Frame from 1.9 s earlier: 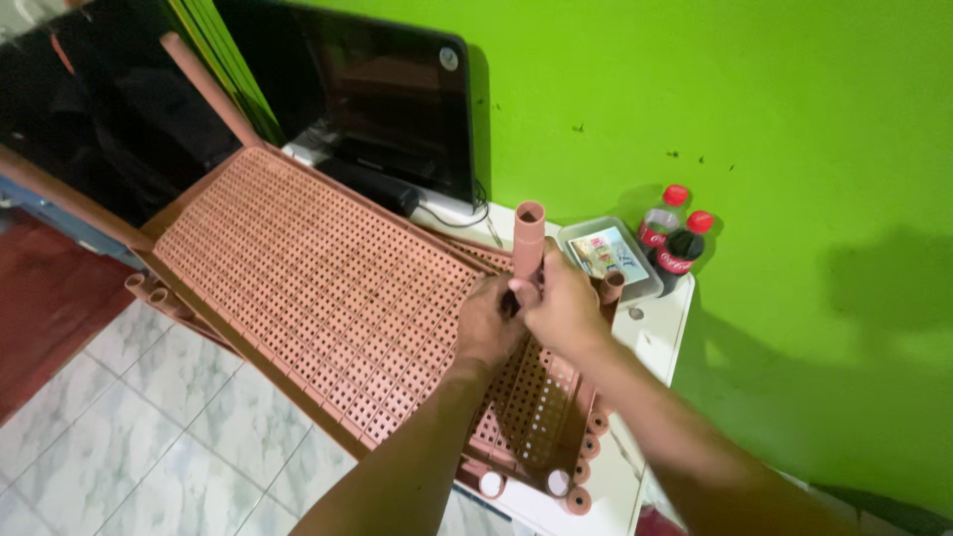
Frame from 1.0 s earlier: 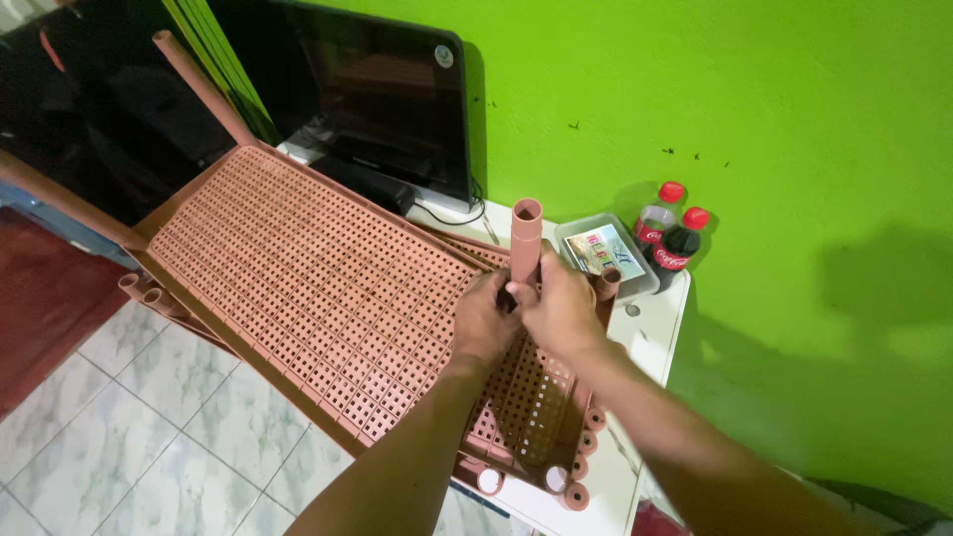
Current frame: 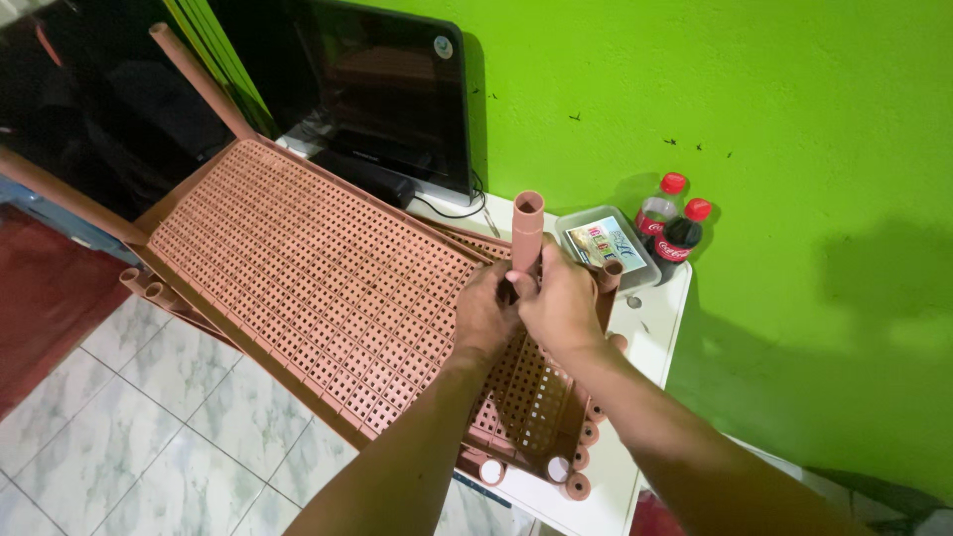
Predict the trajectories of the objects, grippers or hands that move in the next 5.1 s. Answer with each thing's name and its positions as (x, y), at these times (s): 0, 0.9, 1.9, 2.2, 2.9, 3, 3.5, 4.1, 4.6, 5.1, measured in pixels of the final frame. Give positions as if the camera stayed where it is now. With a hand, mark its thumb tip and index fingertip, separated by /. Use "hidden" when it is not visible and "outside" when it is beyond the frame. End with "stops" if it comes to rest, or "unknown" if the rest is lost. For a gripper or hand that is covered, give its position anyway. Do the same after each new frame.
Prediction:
pink perforated shelf tray: (310, 283) (307, 280) (315, 281) (299, 266) (227, 256) stops
pink plastic tube: (526, 244) (526, 244) (530, 247) (522, 236) (336, 255) stops
left hand: (524, 291)/(514, 270) (525, 293)/(514, 274) (524, 293)/(516, 273) (525, 289)/(515, 276) (504, 332)/(503, 305) (514, 408)/(519, 382) outside outside outside outside
right hand: (511, 276)/(531, 245) (509, 276)/(530, 262) (515, 276)/(536, 244) (515, 277)/(527, 247) (513, 394)/(560, 371) (510, 474)/(547, 453) outside outside outside outside

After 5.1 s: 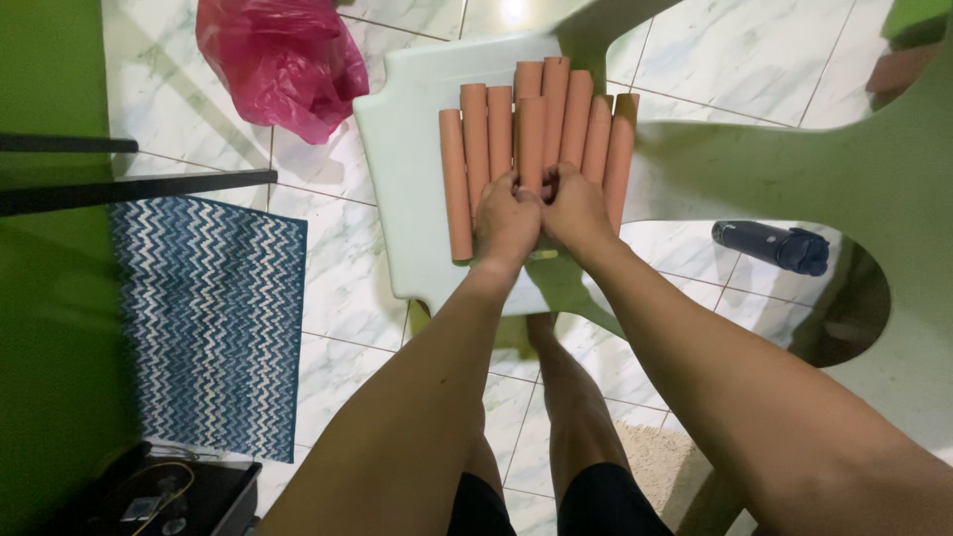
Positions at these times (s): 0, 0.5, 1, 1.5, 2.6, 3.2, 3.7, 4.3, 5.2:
pink plastic tube: (532, 164) (468, 163) outside outside outside outside outside outside outside
left hand: (524, 188)/(513, 171) (436, 203)/(426, 191) outside unknown
right hand: (527, 192)/(547, 179) (439, 230)/(472, 189) outside outside outside outside outside outside outside

